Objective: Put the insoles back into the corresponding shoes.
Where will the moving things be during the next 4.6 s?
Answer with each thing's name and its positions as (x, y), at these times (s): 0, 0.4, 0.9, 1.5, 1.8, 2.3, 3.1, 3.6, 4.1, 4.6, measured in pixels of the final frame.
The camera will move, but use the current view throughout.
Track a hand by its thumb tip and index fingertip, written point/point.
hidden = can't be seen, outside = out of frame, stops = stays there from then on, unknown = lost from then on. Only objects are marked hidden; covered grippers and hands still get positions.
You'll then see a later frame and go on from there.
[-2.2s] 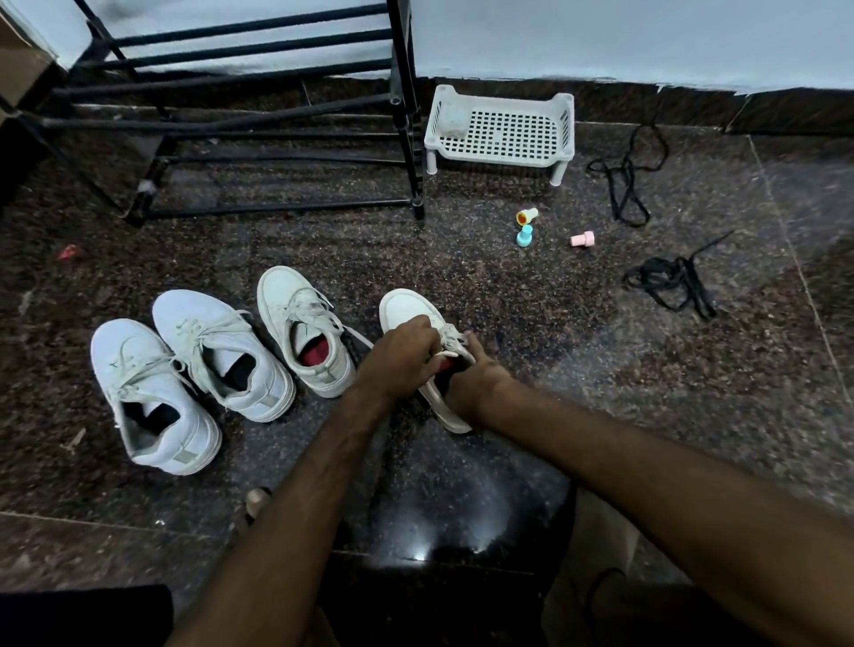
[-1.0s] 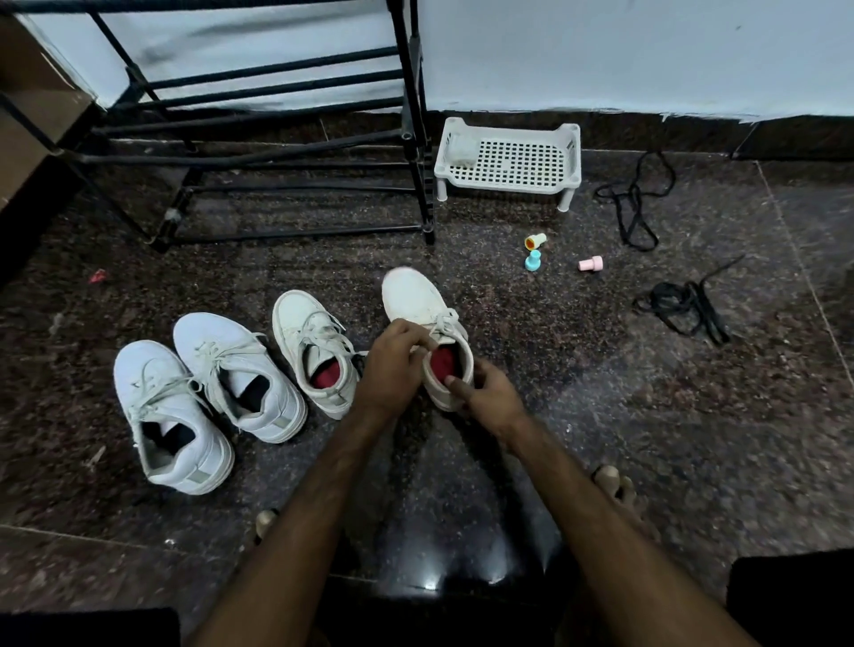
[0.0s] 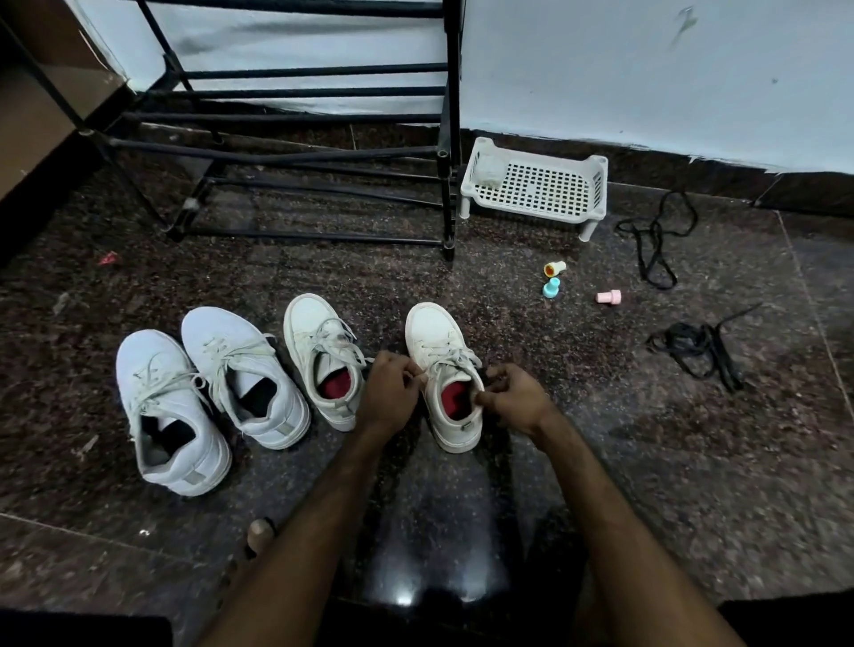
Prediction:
left hand: (421, 375)/(419, 377) (418, 307)/(414, 296) (396, 328)/(396, 318) (444, 360)/(446, 354) (447, 364)/(444, 356) (442, 358)/(438, 353) (431, 384)/(428, 380) (398, 392)/(394, 390) (369, 379)/(365, 366) (341, 412)/(346, 383)
right hand: (468, 400)/(486, 382) (425, 340)/(430, 325) (469, 363)/(469, 359) (455, 361)/(456, 347) (453, 359)/(460, 359) (482, 323)/(478, 332) (427, 345)/(447, 364) (469, 331)/(468, 343) (486, 345)/(503, 360) (446, 433)/(446, 405)

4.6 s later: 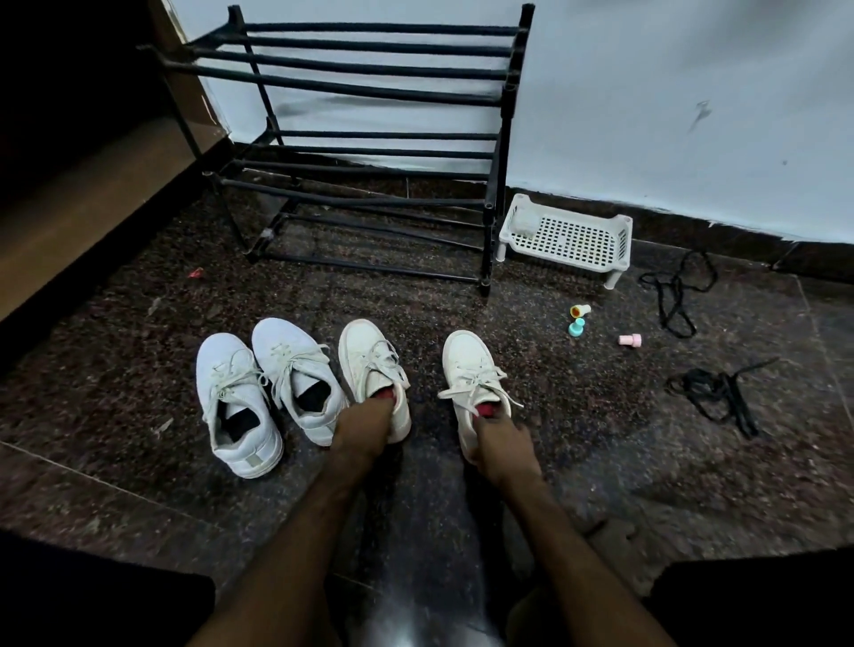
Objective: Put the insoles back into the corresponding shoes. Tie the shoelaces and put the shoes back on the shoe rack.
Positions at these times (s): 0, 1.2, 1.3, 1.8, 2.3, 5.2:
cream sneaker with red insole: (475, 388) (369, 110) (368, 46) outside outside (464, 37)
cream sneaker with red insole: (374, 374) (268, 99) (258, 31) outside (419, 1) (403, 34)
white sneaker with black insole: (236, 404) (236, 404) hidden hidden hidden (199, 268)
white sneaker with black insole: (299, 379) (299, 379) (299, 379) hidden hidden (271, 271)
left hand: (384, 415)/(390, 391) (303, 255)/(300, 234) (290, 217)/(296, 177) outside (423, 15)/(421, 13) (209, 374)/(213, 385)
right hand: (476, 442)/(477, 418) (367, 242)/(352, 209) (368, 200)/(354, 159) outside (464, 4)/outside (268, 332)/(269, 336)

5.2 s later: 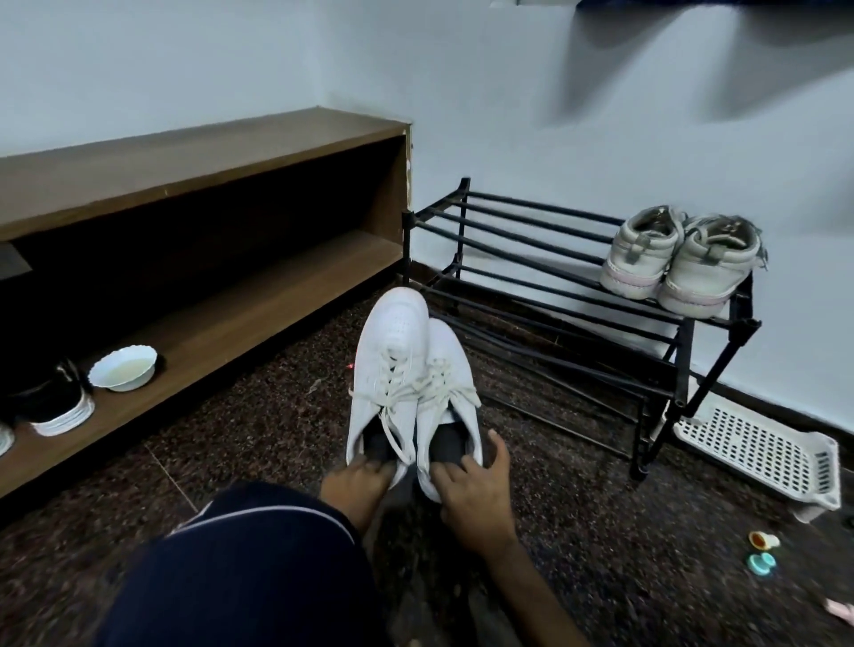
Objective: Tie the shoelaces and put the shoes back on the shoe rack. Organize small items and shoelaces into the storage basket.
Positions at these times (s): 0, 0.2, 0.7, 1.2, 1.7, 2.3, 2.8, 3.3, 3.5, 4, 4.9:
white sneaker with black insole: (388, 380) (395, 298) (457, 124) (461, 189) (460, 188) (454, 190) (454, 186) (465, 188) (465, 188) hidden hidden
white sneaker with black insole: (447, 400) (462, 323) (508, 181) (525, 199) (507, 208) (503, 214) (502, 215) (460, 192) (460, 192) (460, 192) hidden
small pale yellow stamp: (763, 540) (763, 540) (763, 540) (763, 540) (763, 540) (763, 540) (763, 540) (763, 540) (763, 540) (763, 540) (783, 538)
left hand: (386, 500)/(380, 508) (388, 429)/(386, 429) (419, 226)/(432, 214) (443, 230)/(457, 199) (439, 208)/(459, 186) (459, 228)/(430, 181) (467, 225)/(431, 169) (596, 205)/(606, 149) (791, 234)/(795, 174) (812, 427)/(823, 384) (796, 548)/(774, 522)
right hand: (453, 478)/(448, 479) (453, 407)/(455, 406) (510, 233)/(506, 224) (507, 203)/(502, 199) (489, 194)/(482, 190) (470, 224)/(488, 182) (470, 217)/(495, 167) (588, 229)/(605, 165) (793, 261)/(795, 191) outside (831, 588)/(815, 572)

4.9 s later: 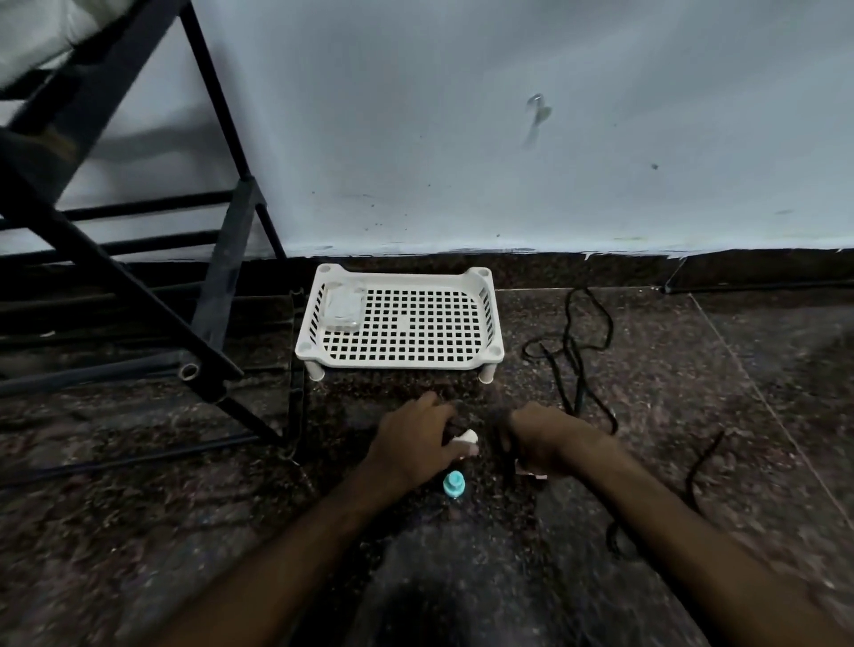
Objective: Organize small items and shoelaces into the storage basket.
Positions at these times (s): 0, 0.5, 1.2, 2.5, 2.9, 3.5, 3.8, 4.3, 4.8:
small pink stamp: (534, 474) (449, 354) (377, 297) (367, 280) stops
small pale yellow stamp: (466, 440) (387, 335) (356, 333) (348, 318) (360, 312) (383, 280) (370, 289) (371, 293) (370, 297)
left hand: (479, 446)/(458, 419) (397, 337)/(386, 334) (364, 338)/(348, 335) (357, 314)/(345, 310) (368, 308)/(353, 302) (352, 321)/(344, 292) (337, 328)/(345, 316) (349, 329)/(345, 327) (351, 317)/(348, 306)
right hand: (523, 462)/(509, 448) (449, 348)/(450, 348) (377, 287)/(386, 290) (370, 277)/(364, 276) (384, 282)/(379, 282) (378, 284)/(381, 275) (371, 292)/(371, 278) (375, 302)/(376, 285) (395, 291)/(390, 278)

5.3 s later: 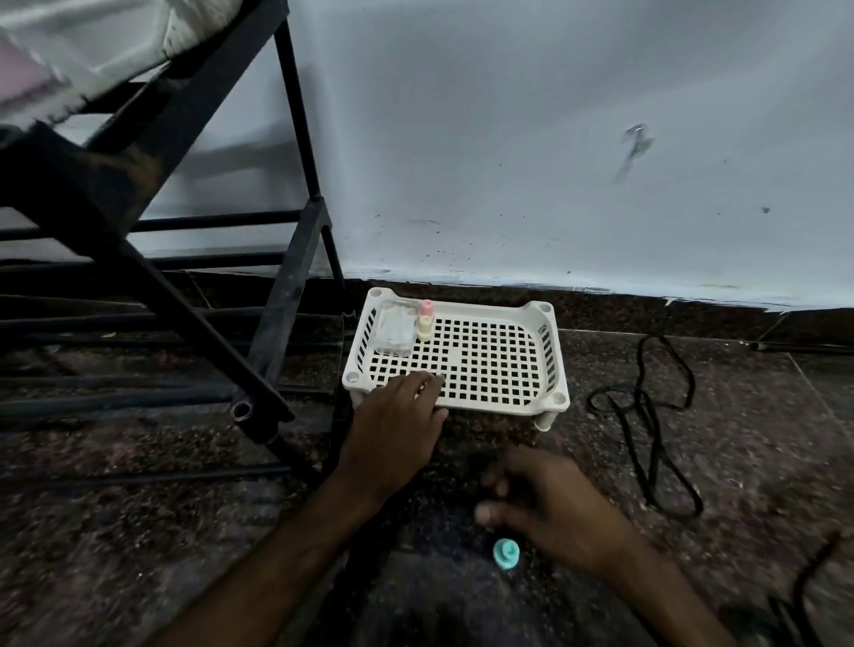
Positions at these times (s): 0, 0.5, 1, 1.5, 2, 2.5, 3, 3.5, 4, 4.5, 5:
small turquoise stamp: (506, 552) (488, 492) (444, 311) (438, 318) stops
black shoelace: (798, 607) (798, 607) (798, 607) (798, 607) (798, 607) outside outside outside outside (629, 604) (518, 587)
left hand: (441, 407)/(436, 381) (431, 448)/(444, 410) (445, 417)/(438, 378) (443, 422)/(443, 384) (481, 425)/(477, 387) (628, 584)/(615, 524) outside/(612, 606) (414, 506)/(425, 490) (447, 489)/(461, 518) (459, 582)/(486, 554) (323, 539)/(297, 554)
right hand: (475, 518)/(487, 493) (488, 506)/(479, 482) (446, 320)/(443, 305) (442, 327)/(443, 298) (505, 350)/(505, 326) outside/(785, 637) outside (742, 623)/outside (823, 582)/(829, 591) (782, 601)/(771, 555) (522, 523)/(508, 517)

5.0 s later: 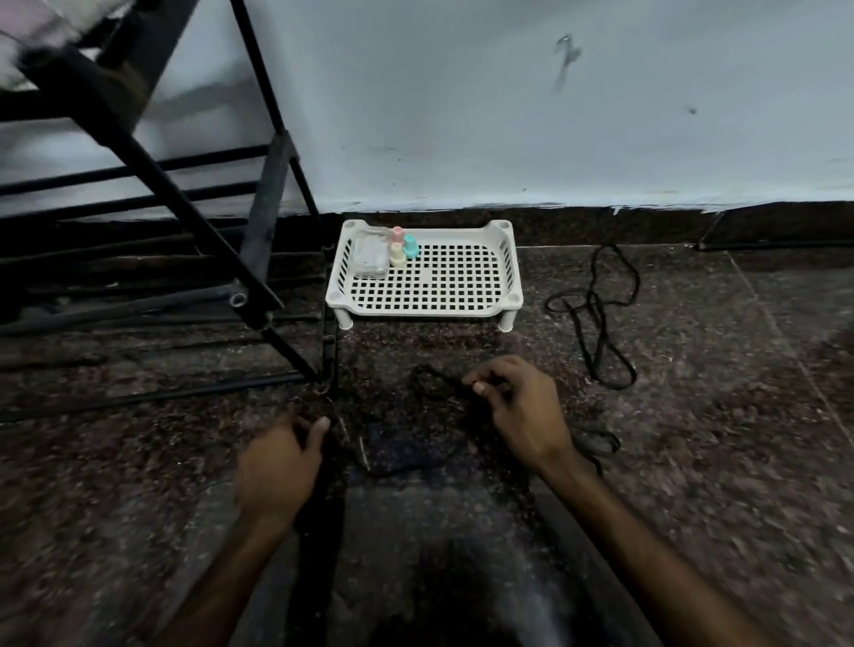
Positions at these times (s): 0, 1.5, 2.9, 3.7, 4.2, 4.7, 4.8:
black shoelace: (454, 394) (460, 334) (466, 352) (438, 376) (450, 316) (499, 303) (482, 314)
left hand: (322, 418)/(303, 433) (452, 317)/(482, 329) (482, 321)/(500, 319) (470, 334)/(485, 317) (437, 235)/(481, 241) (460, 289)/(460, 333) (467, 293)/(463, 335)
right hand: (479, 388)/(466, 383) (455, 288)/(455, 288) (470, 342)/(464, 328) (438, 410)/(433, 391) (465, 260)/(465, 252) (544, 303)/(545, 293) (524, 307)/(531, 272)

